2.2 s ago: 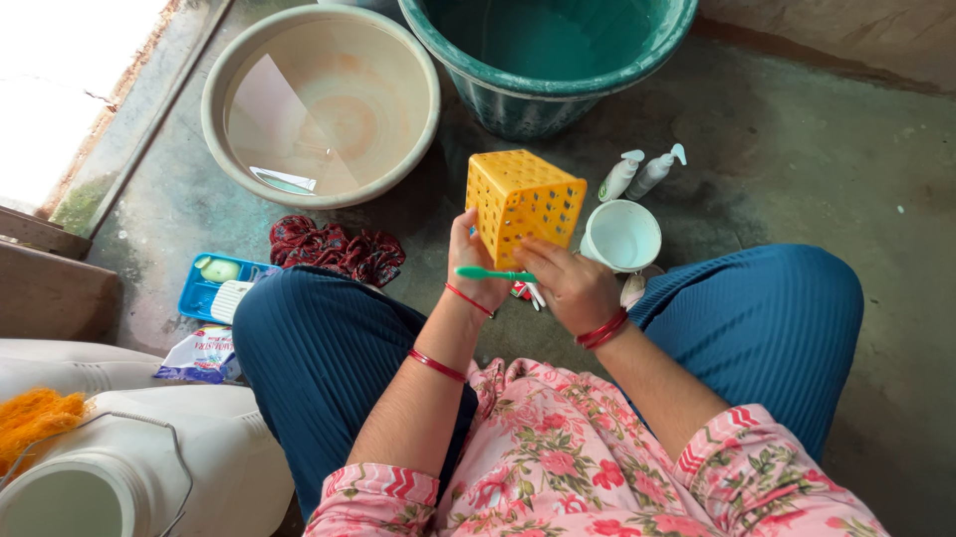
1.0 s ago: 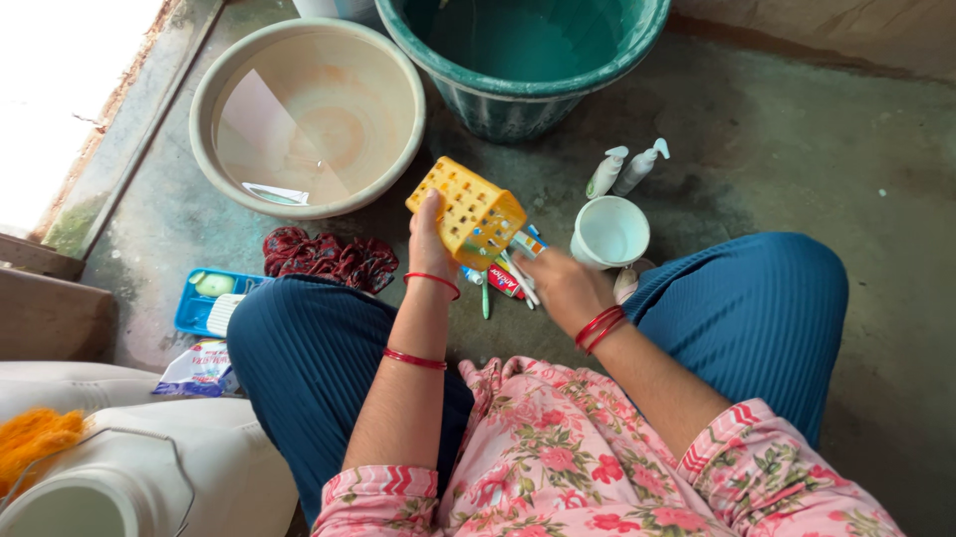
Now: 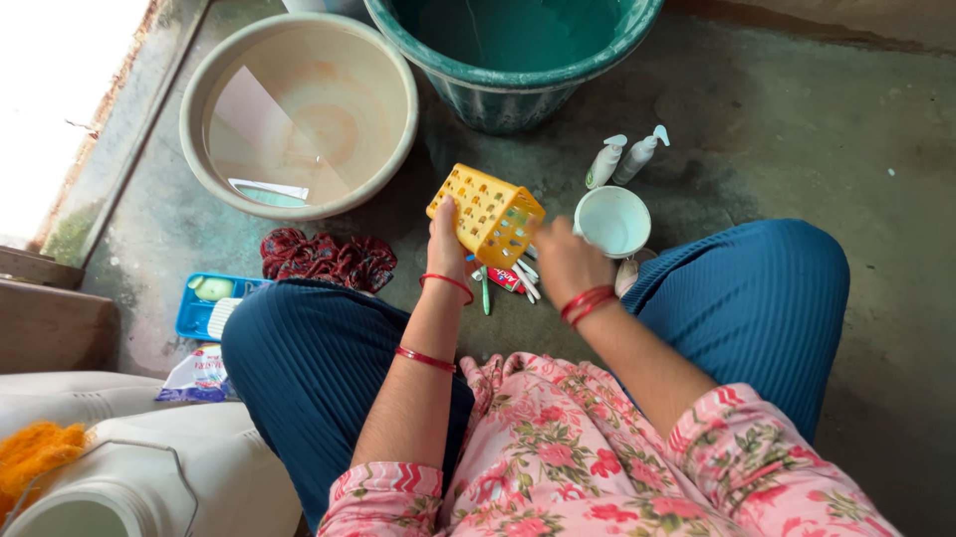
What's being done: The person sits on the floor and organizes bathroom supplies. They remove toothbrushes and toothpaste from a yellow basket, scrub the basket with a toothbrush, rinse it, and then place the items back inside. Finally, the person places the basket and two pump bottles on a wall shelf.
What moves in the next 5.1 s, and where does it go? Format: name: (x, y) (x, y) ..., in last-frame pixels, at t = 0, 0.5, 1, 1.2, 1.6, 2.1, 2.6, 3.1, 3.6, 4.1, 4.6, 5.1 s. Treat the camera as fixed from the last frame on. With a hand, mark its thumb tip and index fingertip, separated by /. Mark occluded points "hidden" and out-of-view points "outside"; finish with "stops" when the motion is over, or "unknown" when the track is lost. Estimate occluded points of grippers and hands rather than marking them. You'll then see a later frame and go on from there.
yellow perforated plastic basket: (487, 215) (453, 206) (461, 196) (520, 206) (549, 269) (508, 229) (483, 215) (490, 213) (477, 206) (480, 208) (453, 201) (483, 214)
green toothbrush with white bristles: (526, 228) (491, 253) (541, 210) (571, 182) (581, 180) (566, 173) (511, 201) (495, 208) (499, 210) (518, 186) (506, 222) (490, 233)
left hand: (447, 202)/(455, 206) (407, 198)/(424, 202) (435, 202)/(431, 205) (491, 219)/(466, 208) (495, 227)/(507, 216) (458, 208)/(494, 197) (426, 203)/(465, 180) (430, 205)/(479, 192) (411, 204)/(460, 179) (411, 193)/(472, 177) (386, 187)/(453, 166) (424, 191)/(481, 188)
right hand: (542, 254)/(525, 236) (531, 278)/(516, 258) (538, 249)/(544, 224) (551, 228)/(549, 215) (572, 222)/(568, 224) (580, 214)/(577, 187) (543, 253)/(531, 212) (537, 255)/(519, 216) (542, 255)/(523, 219) (550, 240)/(529, 206) (550, 261)/(524, 236) (542, 259)/(515, 231)

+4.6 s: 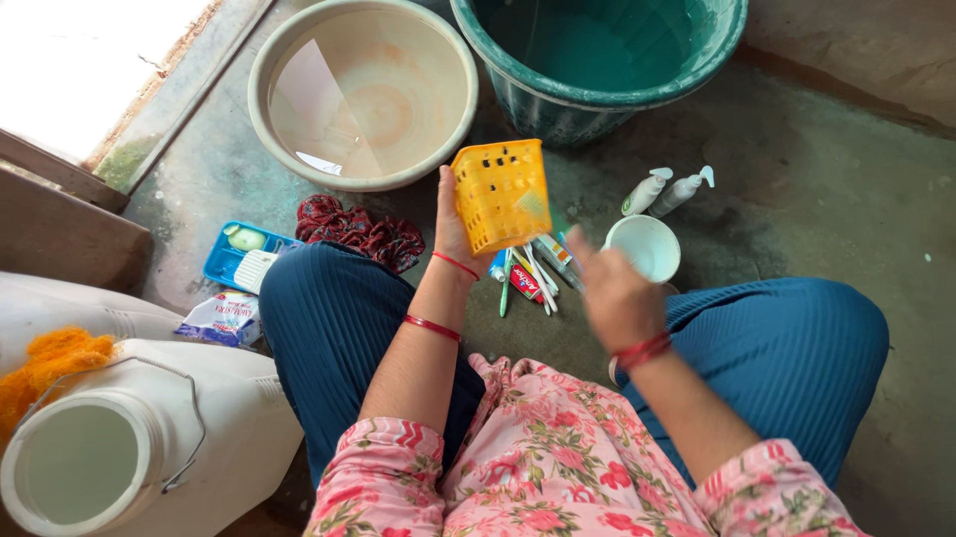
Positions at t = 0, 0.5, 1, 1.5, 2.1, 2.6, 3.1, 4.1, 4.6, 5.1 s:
yellow perforated plastic basket: (500, 195) (525, 214) (528, 217) (537, 212) (528, 208) (530, 213) (529, 213) (516, 197) (514, 202) (503, 198)
green toothbrush with white bristles: (550, 224) (532, 231) (588, 222) (582, 205) (562, 204) (566, 204) (571, 203) (573, 209) (544, 222) (543, 226)
left hand: (441, 170)/(506, 162) (474, 181)/(528, 189) (480, 186)/(523, 193) (496, 195)/(532, 192) (493, 194)/(527, 191) (497, 199)/(524, 196) (492, 199)/(521, 192) (471, 187)/(510, 175) (468, 193)/(511, 180) (456, 192)/(499, 176)
right hand: (584, 269)/(565, 240) (577, 266)/(558, 234) (571, 256)/(583, 222) (588, 247)/(587, 223) (583, 259)/(580, 220) (579, 253)/(578, 218) (587, 253)/(588, 216) (583, 264)/(580, 228) (575, 272)/(567, 232) (574, 274)/(569, 237)

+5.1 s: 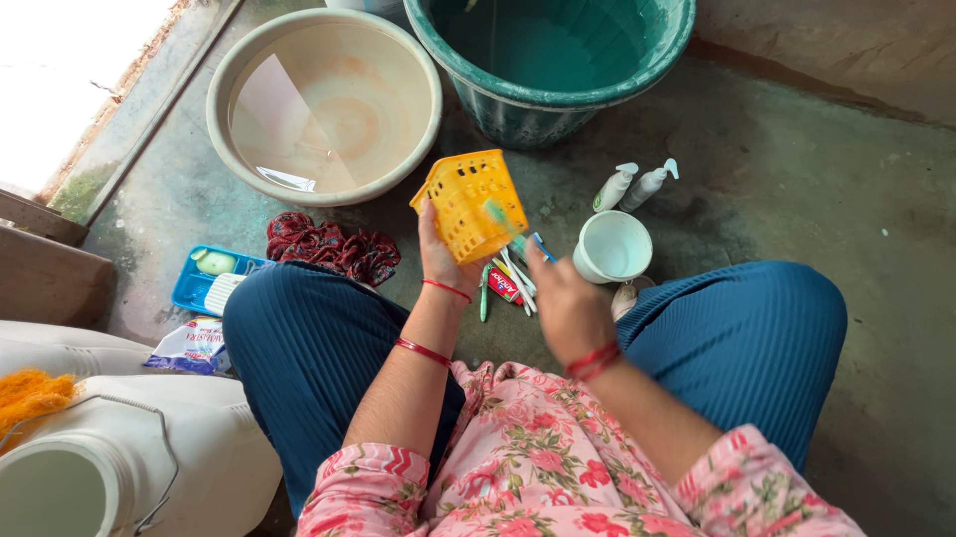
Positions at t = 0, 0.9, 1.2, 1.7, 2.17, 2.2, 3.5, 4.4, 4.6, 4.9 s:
yellow perforated plastic basket: (472, 204) (497, 216) (525, 223) (497, 215) (502, 218) (503, 218) (497, 214) (476, 200) (473, 200) (468, 197)
green toothbrush with white bristles: (512, 230) (565, 211) (566, 210) (540, 211) (536, 198) (540, 195) (523, 209) (486, 248) (520, 217) (514, 221)
left hand: (424, 202)/(467, 183) (458, 203)/(483, 193) (462, 212)/(502, 204) (444, 204)/(494, 197) (458, 210)/(503, 207) (459, 210)/(503, 208) (452, 209)/(496, 203) (422, 201)/(479, 183) (417, 200)/(478, 186) (412, 201)/(470, 184)
right hand: (547, 275)/(538, 239) (556, 246)/(561, 222) (547, 255)/(552, 234) (560, 265)/(556, 226) (552, 255)/(545, 216) (555, 252)/(548, 213) (550, 257)/(543, 217) (532, 284)/(516, 247) (548, 269)/(535, 232) (546, 272)/(534, 235)

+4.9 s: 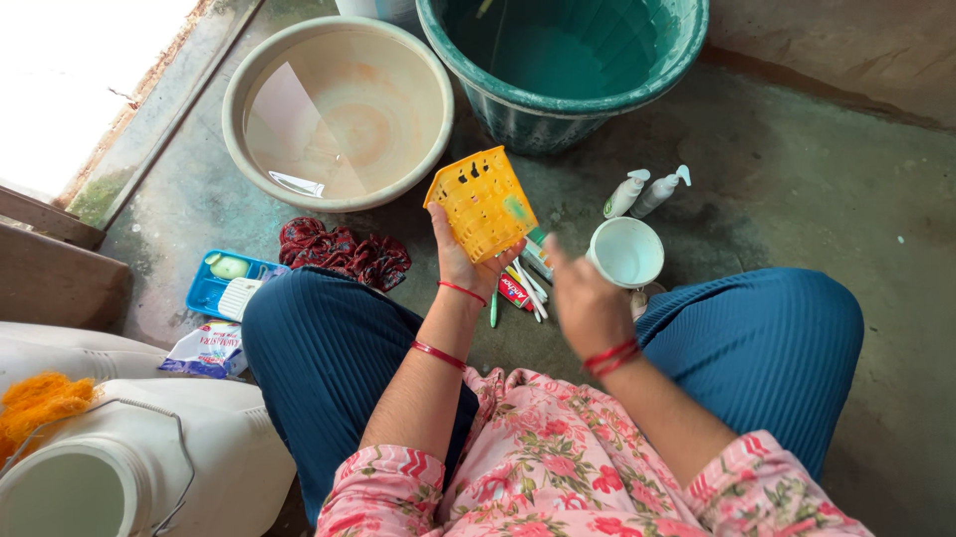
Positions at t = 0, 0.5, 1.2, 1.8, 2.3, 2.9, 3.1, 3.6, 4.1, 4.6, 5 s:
yellow perforated plastic basket: (481, 203) (479, 199) (516, 224) (525, 221) (524, 222) (530, 224) (523, 222) (520, 221) (508, 213) stops
green toothbrush with white bristles: (529, 227) (545, 219) (561, 195) (573, 225) (538, 212) (537, 210) (536, 213) (546, 204) (535, 217) (535, 219) (511, 253)
left hand: (425, 206)/(483, 189) (424, 205)/(481, 188) (462, 205)/(525, 208) (484, 212)/(512, 210) (507, 214)/(486, 199) (510, 213)/(488, 201) (503, 210)/(483, 201) (504, 211)/(484, 201) (482, 206)/(480, 199) stops
right hand: (560, 278)/(548, 242) (562, 274)/(552, 236) (575, 249)/(571, 213) (547, 266)/(570, 223) (564, 267)/(556, 230) (563, 264)/(552, 228) (564, 261)/(556, 229) (568, 259)/(557, 225) (563, 266)/(553, 232) (565, 266)/(553, 235) (552, 285)/(535, 264)

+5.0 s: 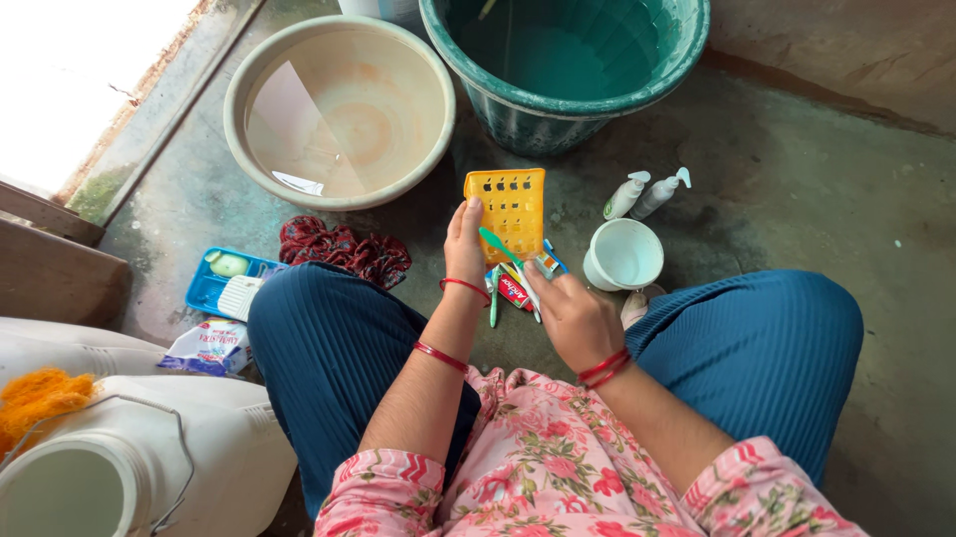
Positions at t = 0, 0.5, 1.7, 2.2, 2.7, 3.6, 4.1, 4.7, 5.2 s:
yellow perforated plastic basket: (505, 213) (481, 209) (504, 221) (489, 211) (494, 212) (468, 215) (469, 214) (435, 192) (485, 210)
green toothbrush with white bristles: (509, 254) (527, 231) (528, 217) (502, 248) (501, 245) (501, 223) (496, 229) (506, 239) (503, 230)
left hand: (474, 205)/(478, 199) (444, 204)/(473, 197) (462, 209)/(510, 215) (440, 203)/(491, 201) (450, 205)/(496, 205) (444, 211)/(449, 240) (448, 208)/(449, 239) (397, 196)/(431, 190) (441, 204)/(489, 206)
right hand: (550, 285)/(533, 264) (558, 276)/(546, 247) (557, 269)/(540, 238) (541, 289)/(521, 260) (538, 286)/(519, 256) (535, 279)/(516, 242) (532, 278)/(511, 244) (540, 282)/(521, 251) (548, 269)/(527, 237)

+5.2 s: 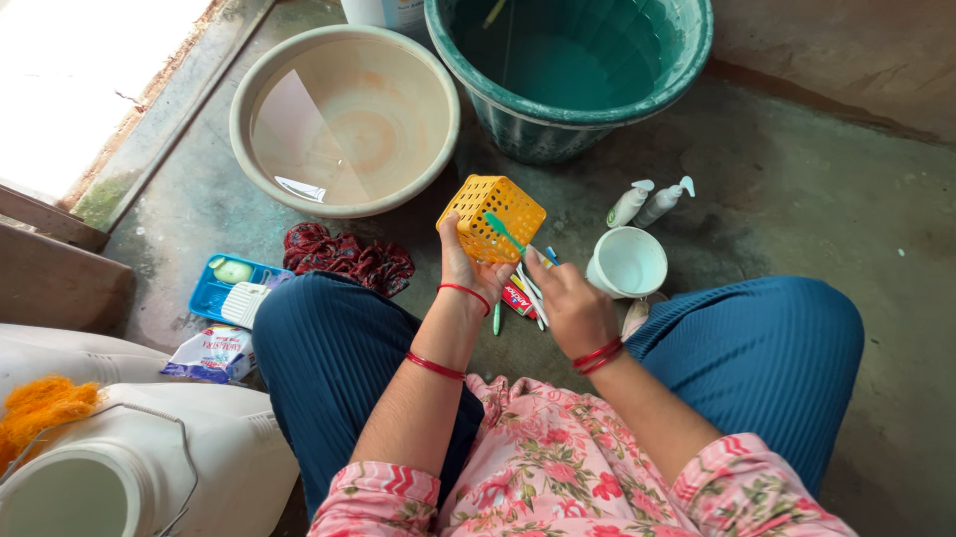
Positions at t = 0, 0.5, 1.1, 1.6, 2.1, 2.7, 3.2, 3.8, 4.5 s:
yellow perforated plastic basket: (491, 218) (498, 226) (481, 214) (479, 211) (478, 214) (489, 213) (494, 220) (493, 220) (453, 208)
green toothbrush with white bristles: (511, 239) (541, 208) (529, 222) (526, 240) (527, 241) (545, 212) (545, 214) (545, 211) (502, 252)
left hand: (448, 212)/(495, 214) (460, 221)/(497, 221) (438, 214)/(480, 209) (433, 211)/(481, 205) (430, 215)/(477, 207) (443, 213)/(492, 212) (456, 217)/(495, 216) (450, 217)/(487, 217) (414, 215)/(454, 200)
right hand: (556, 277)/(535, 245) (565, 264)/(555, 225) (552, 280)/(538, 249) (552, 294)/(536, 264) (551, 295)/(534, 266) (566, 271)/(558, 236) (559, 275)/(558, 239) (560, 271)/(557, 236) (535, 298)/(520, 264)

